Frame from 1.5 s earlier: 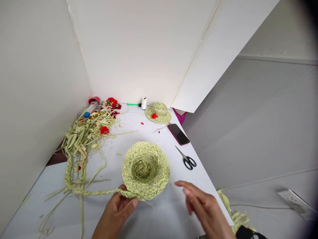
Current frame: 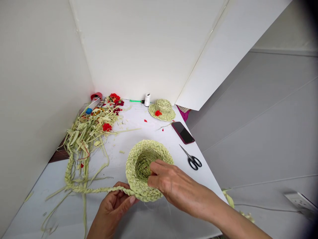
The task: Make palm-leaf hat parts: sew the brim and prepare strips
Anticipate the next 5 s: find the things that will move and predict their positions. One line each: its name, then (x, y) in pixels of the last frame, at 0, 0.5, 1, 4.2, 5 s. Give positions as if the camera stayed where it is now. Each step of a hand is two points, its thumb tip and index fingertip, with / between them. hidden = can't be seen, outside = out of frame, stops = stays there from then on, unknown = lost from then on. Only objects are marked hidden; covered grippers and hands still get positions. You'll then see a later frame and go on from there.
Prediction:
woven palm-leaf hat with trailing braid: (146, 169) (145, 170) (149, 171) (145, 142) (144, 141)
left hand: (137, 194)/(133, 191) (136, 194)/(131, 189) (139, 195)/(135, 192) (146, 155)/(144, 158) (146, 153)/(143, 156)
right hand: (162, 180)/(162, 194) (149, 180)/(150, 187) (150, 186)/(149, 188) (165, 161)/(157, 166) unknown

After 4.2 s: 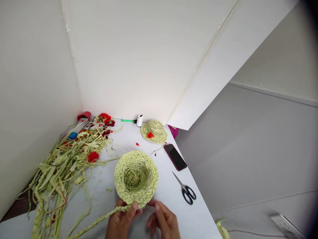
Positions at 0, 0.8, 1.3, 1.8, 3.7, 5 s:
left hand: (138, 201)/(134, 200) (137, 198)/(133, 199) (127, 195)/(126, 199) (127, 192)/(123, 199) (131, 193)/(128, 199) (133, 196)/(127, 203)

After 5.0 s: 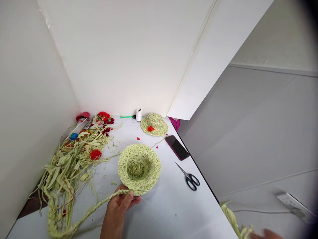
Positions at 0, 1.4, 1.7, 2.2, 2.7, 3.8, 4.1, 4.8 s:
sewing needle with white thread: hidden hidden hidden (138, 221) hidden hidden hidden (141, 189)
left hand: (136, 188)/(131, 194) (144, 195)/(140, 197) (143, 197)/(140, 194) (143, 197)/(142, 200) (139, 196)/(139, 194) (135, 197)/(138, 200) (136, 197)/(139, 200) (136, 199)/(142, 199)

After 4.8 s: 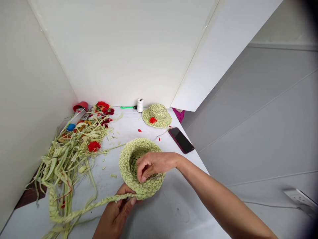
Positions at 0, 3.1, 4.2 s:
left hand: (135, 196)/(142, 195) (142, 197)/(142, 192) (130, 192)/(132, 199)

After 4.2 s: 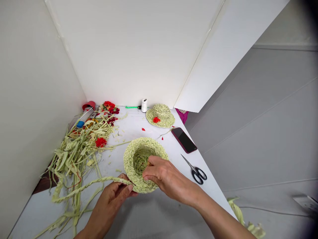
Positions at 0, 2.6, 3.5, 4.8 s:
woven palm-leaf hat with trailing braid: (143, 163) (149, 168) (150, 168) (147, 165)
left hand: (135, 183)/(136, 191) (150, 192)/(151, 192) (151, 195)/(149, 200) (140, 182)/(137, 183)
right hand: (151, 175)/(155, 185) (202, 188)/(191, 189) (194, 215)/(179, 214) (164, 177)/(169, 186)

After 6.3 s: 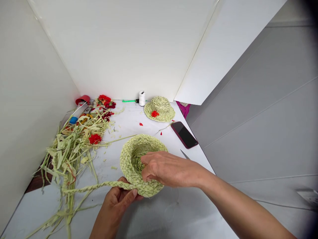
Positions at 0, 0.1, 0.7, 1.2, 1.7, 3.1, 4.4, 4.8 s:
woven palm-leaf hat with trailing braid: (141, 165) (141, 165) (143, 166) (143, 165) (143, 165) (146, 168) stops
sewing needle with white thread: hidden hidden (144, 183) (143, 185) (142, 188) (144, 211) hidden (143, 223)
left hand: (139, 186)/(139, 185) (138, 186)/(139, 183) (140, 186)/(140, 185) (139, 187)/(140, 185) (140, 188)/(141, 186) (143, 194)/(146, 186) (143, 192)/(143, 188) (141, 191)/(141, 187)
right hand: (157, 171)/(163, 179) (155, 172)/(161, 181) (144, 184)/(146, 182) (146, 182)/(145, 187) (150, 176)/(144, 186) outside unknown

